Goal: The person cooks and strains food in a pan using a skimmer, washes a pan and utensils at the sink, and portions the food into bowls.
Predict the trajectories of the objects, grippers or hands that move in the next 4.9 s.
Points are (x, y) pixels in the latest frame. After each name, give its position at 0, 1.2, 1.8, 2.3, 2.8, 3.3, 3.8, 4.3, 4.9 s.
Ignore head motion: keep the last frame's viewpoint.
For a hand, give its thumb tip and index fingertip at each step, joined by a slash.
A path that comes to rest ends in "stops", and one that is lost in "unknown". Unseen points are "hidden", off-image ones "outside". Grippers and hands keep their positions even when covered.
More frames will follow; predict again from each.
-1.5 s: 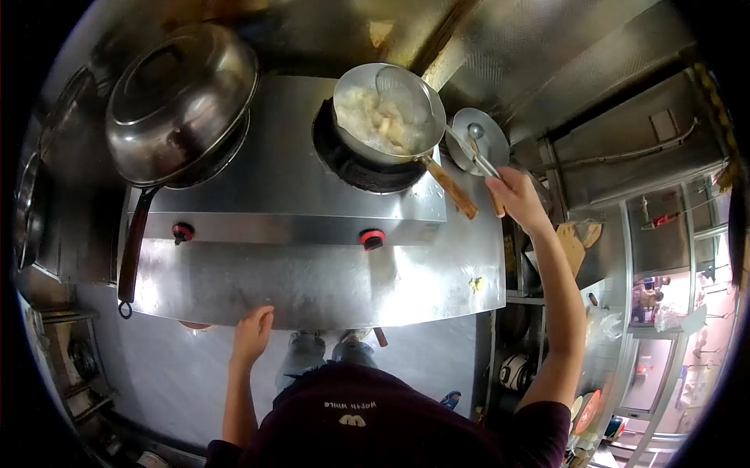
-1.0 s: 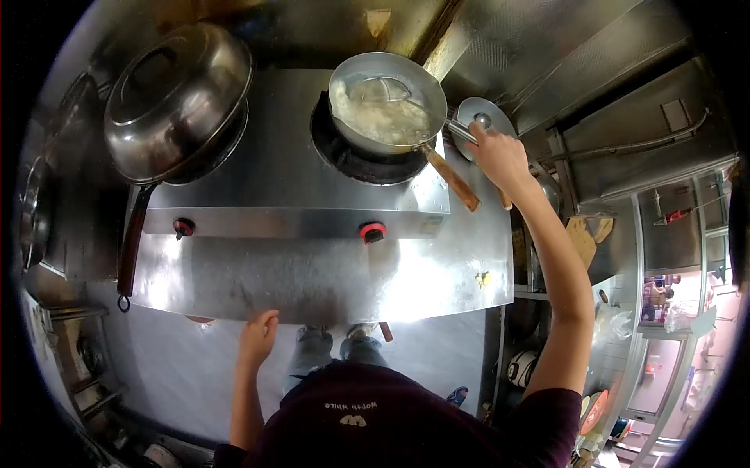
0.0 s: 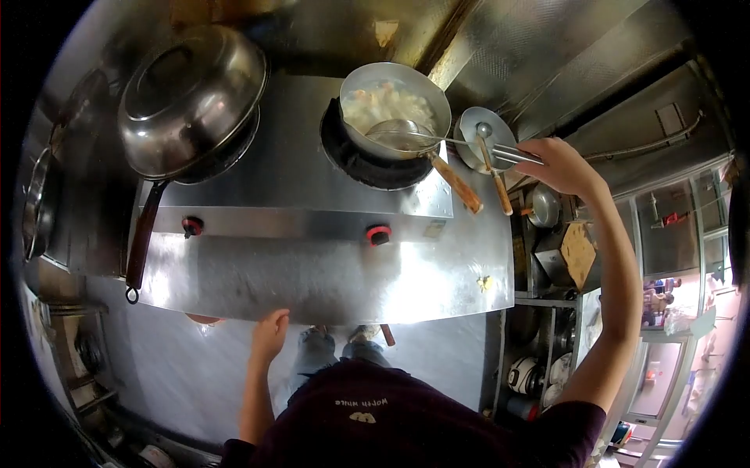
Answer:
wire skimmer with steel handle: (401, 137) (406, 115) (431, 101) (412, 82) (415, 127) (379, 108) (428, 95) (423, 83) (409, 122)
pale food pieces: (384, 108) (375, 109) (399, 109) (391, 118) (383, 114) (386, 108) (417, 97) (394, 116) (386, 113)
right hand: (518, 167)/(521, 160) (473, 169)/(472, 185) (493, 203)/(488, 206) (483, 162)/(486, 155) (487, 186)/(488, 193) (438, 196)/(427, 197) (477, 210)/(469, 205) (487, 175)/(491, 165) (475, 191)/(483, 199)

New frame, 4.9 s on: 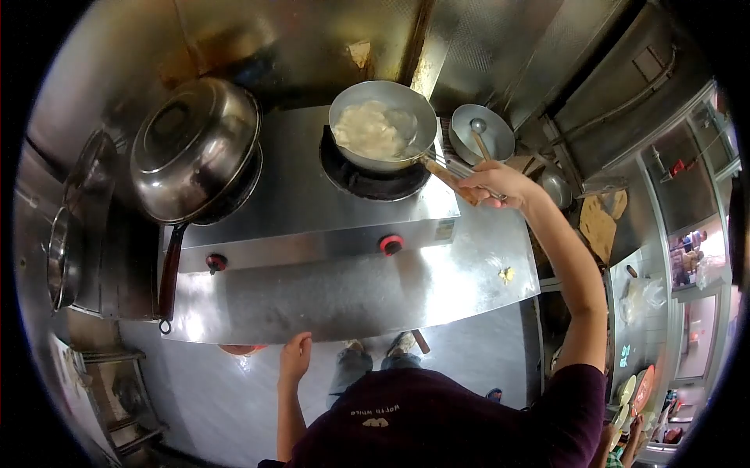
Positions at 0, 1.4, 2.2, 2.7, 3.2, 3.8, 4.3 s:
wire skimmer with steel handle: (390, 132) (389, 132) (386, 136) (363, 143) (389, 107) (379, 134) (411, 131)
pale food pieces: (368, 129) (371, 139) (372, 138) (393, 137) (373, 136) (385, 132) (379, 129)
right hand: (466, 183)/(475, 189) (482, 211)/(480, 189) (473, 200)/(470, 185) (464, 210)/(460, 192) (472, 215)/(476, 186) (465, 240)/(465, 210) (469, 235)/(475, 210)

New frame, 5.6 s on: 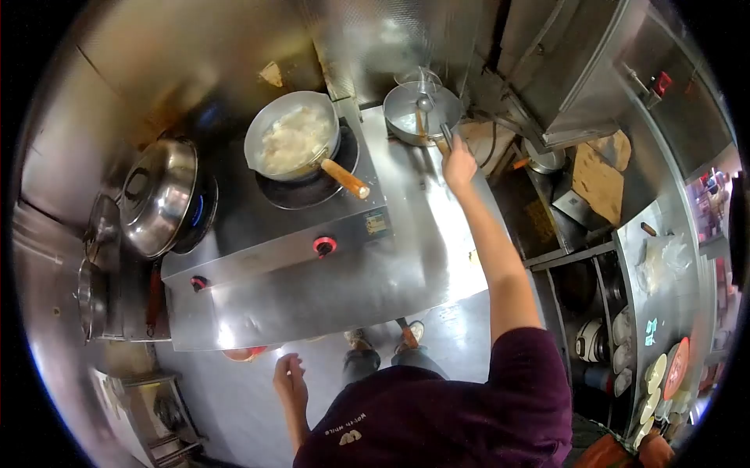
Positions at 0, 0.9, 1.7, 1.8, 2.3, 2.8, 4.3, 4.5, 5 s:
wire skimmer with steel handle: (422, 89) (315, 125) (128, 446) (125, 453) (133, 427) (113, 415) (77, 319) (80, 319) (89, 317)
empty aluminium saucepan with wooden handle: (422, 115) (428, 115) (256, 371) (225, 405) (169, 452) (138, 440) (102, 312) stops
small ladle with wooden handle: (422, 118) (422, 118) (291, 329) (251, 374) (171, 444) (144, 436) (96, 329) (98, 332) (101, 335)
left hand: (292, 360)/(296, 356) (329, 301)/(320, 304) outside outside (176, 457)/(172, 458) (144, 440)/(138, 437) (85, 336)/(87, 332) (87, 338)/(90, 334) (95, 339)/(96, 336)
right hand: (449, 150)/(455, 138) (435, 162)/(442, 167) outside/(339, 467) outside outside (147, 444)/(149, 442) (105, 328)/(103, 323) (104, 328)/(104, 322) (92, 302)/(91, 297)

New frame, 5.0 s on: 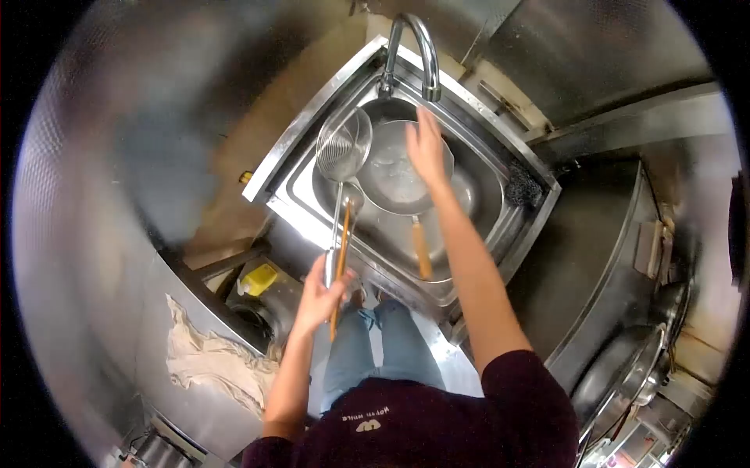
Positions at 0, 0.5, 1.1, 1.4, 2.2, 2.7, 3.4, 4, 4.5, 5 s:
wire skimmer with steel handle: (343, 144) (348, 169) (348, 166) (342, 161) (335, 163) (332, 165) (331, 171) (328, 178) (325, 176) (321, 171)
small ladle with wooden handle: (345, 240) (348, 250) (349, 243) (344, 241) (337, 246) (334, 249) (332, 256) (330, 261) (327, 261) (323, 259)
chrome tap lever: (386, 90) (386, 90) (386, 90) (386, 90) (371, 96) (386, 91) stops
left hand: (346, 279)/(342, 257) (354, 277)/(345, 262) (351, 276)/(344, 254) (347, 276)/(336, 251) (339, 285)/(326, 257) (337, 291)/(323, 261) (335, 299)/(320, 270) (330, 303)/(318, 274) (328, 303)/(316, 273) (326, 297)/(314, 268)
right hand: (410, 125)/(421, 107) (370, 147)/(366, 130) (390, 184)/(387, 179) (387, 182)/(383, 173) (368, 102)/(389, 101) (388, 156)/(387, 150) (372, 190)/(367, 183) (413, 185)/(414, 177) (403, 210)/(404, 208) (376, 225)/(370, 228)

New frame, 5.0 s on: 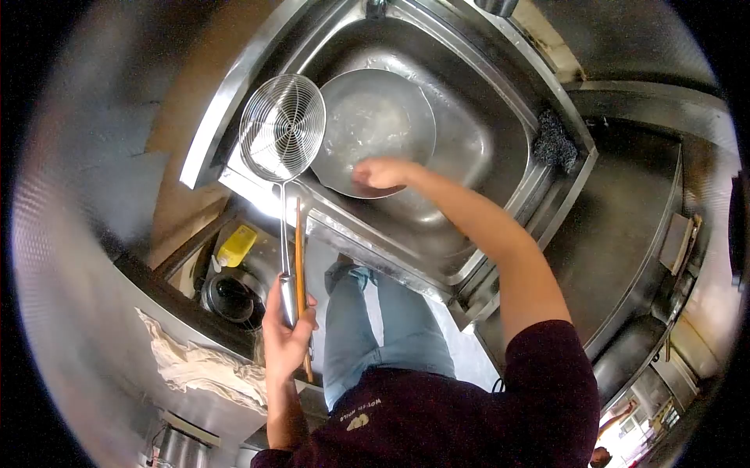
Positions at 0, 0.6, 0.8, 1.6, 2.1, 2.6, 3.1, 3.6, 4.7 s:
wire skimmer with steel handle: (282, 129) (277, 130) (278, 129) (275, 132) (264, 131) (252, 121) (206, 112) (217, 118) (291, 122)
empty aluminium saucepan with wooden handle: (371, 133) (371, 133) (371, 133) (371, 133) (371, 133) (369, 133) (387, 120) (375, 131) (396, 108)
small ladle with wooden handle: (300, 257) (297, 258) (296, 259) (291, 257) (286, 261) (280, 276) (254, 282) (257, 278) (302, 258)
left hand: (310, 312)/(289, 271) (308, 318)/(283, 277) (307, 320)/(282, 279) (304, 322)/(279, 281) (301, 330)/(275, 287) (294, 343)/(267, 297) (276, 348)/(243, 301) (277, 340)/(244, 296) (312, 318)/(285, 277)
right hand: (367, 182)/(358, 185) (373, 128)/(366, 114) (375, 132)/(372, 119) (333, 122)/(330, 110) (327, 123)/(321, 109) (425, 209)/(428, 210) (479, 198)/(484, 187) (445, 209)/(452, 201) (392, 106)/(398, 86)

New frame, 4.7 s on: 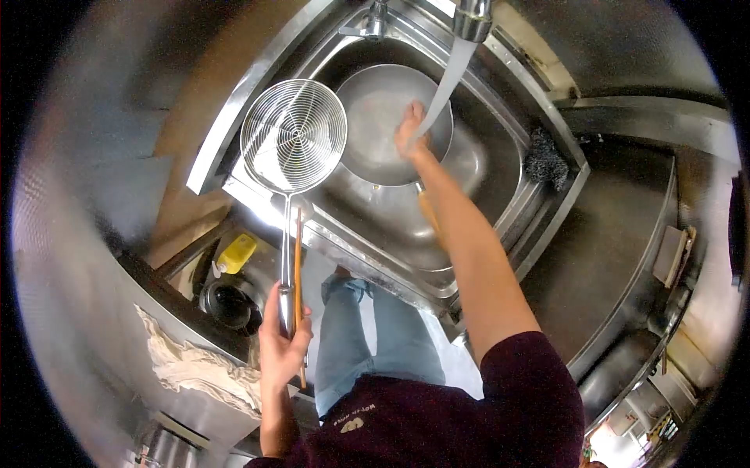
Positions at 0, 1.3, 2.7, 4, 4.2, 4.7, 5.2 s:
wire skimmer with steel handle: (293, 137) (282, 137) (284, 142) (279, 148) (276, 151) (287, 142) (319, 140)
left hand: (304, 321)/(281, 281) (294, 320)/(270, 281) (292, 324)/(269, 282) (296, 330)/(270, 293) (295, 326)/(269, 290) (299, 322)/(274, 284) (309, 319)/(288, 278)
right hand: (390, 124)/(396, 104) (361, 138)/(365, 127) (393, 176)/(397, 172) (410, 116)/(408, 106) (368, 171)/(368, 169) (364, 112)/(368, 100) (427, 122)/(414, 120)

